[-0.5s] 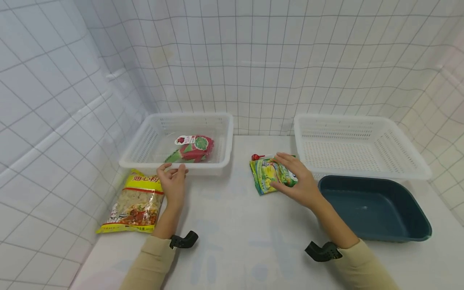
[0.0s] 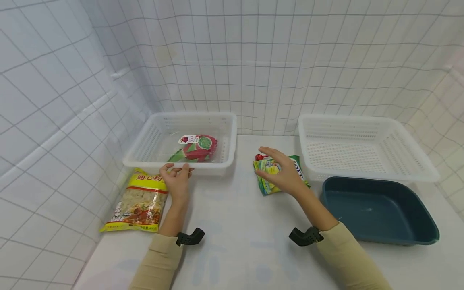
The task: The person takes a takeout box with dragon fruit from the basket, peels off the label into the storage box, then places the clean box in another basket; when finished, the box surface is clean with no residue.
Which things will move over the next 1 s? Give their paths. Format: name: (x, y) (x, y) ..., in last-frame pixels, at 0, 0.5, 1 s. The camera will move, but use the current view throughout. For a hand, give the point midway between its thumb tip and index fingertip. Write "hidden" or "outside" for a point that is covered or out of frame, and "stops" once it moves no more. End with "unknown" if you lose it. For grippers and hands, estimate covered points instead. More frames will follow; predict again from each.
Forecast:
right hand: (251, 160) (229, 146) (213, 137)

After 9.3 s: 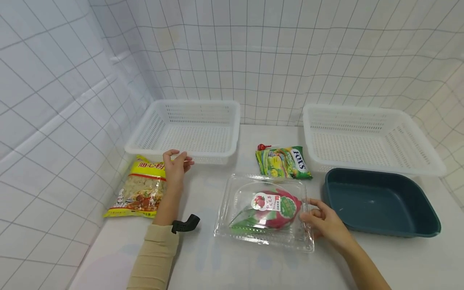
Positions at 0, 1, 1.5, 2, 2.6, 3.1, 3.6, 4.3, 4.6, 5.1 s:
white and red fruit label: (266, 202) (266, 201) (266, 202) (265, 202) (265, 202) (266, 197) (276, 194) (296, 192) (306, 192) (320, 190)
left hand: (174, 152) (213, 190) (221, 196) stops
right hand: (295, 206) (280, 196) (272, 199) (270, 199) (267, 197) (268, 188) (279, 186) (302, 183) (313, 181) (326, 182)

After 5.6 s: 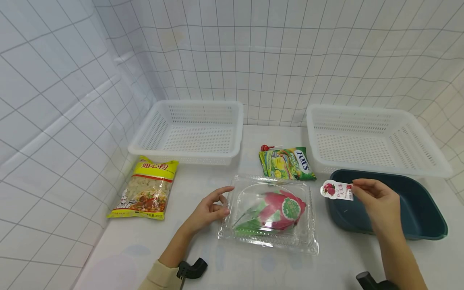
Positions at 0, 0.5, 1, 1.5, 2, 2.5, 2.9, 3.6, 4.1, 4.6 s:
clear takeout box with dragon fruit: (268, 213) (268, 213) (268, 213) (268, 213) (268, 213) (268, 213) (268, 213) (268, 213) (267, 211) (265, 201)
white and red fruit label: (337, 190) (355, 193) (352, 195) (349, 201) (347, 202) stops
right hand: (343, 183) (361, 183) (358, 189) (350, 192) (347, 193) (347, 194) (349, 194) (357, 193) (372, 190) (382, 183)

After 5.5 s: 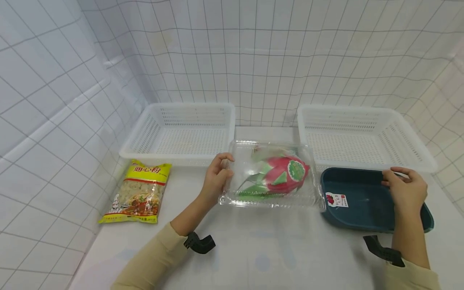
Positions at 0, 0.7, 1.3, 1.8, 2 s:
clear takeout box with dragon fruit: (272, 175) (285, 159) (309, 143) (333, 128) (340, 123)
left hand: (225, 167) (238, 151) (260, 133) (280, 117) (286, 112)

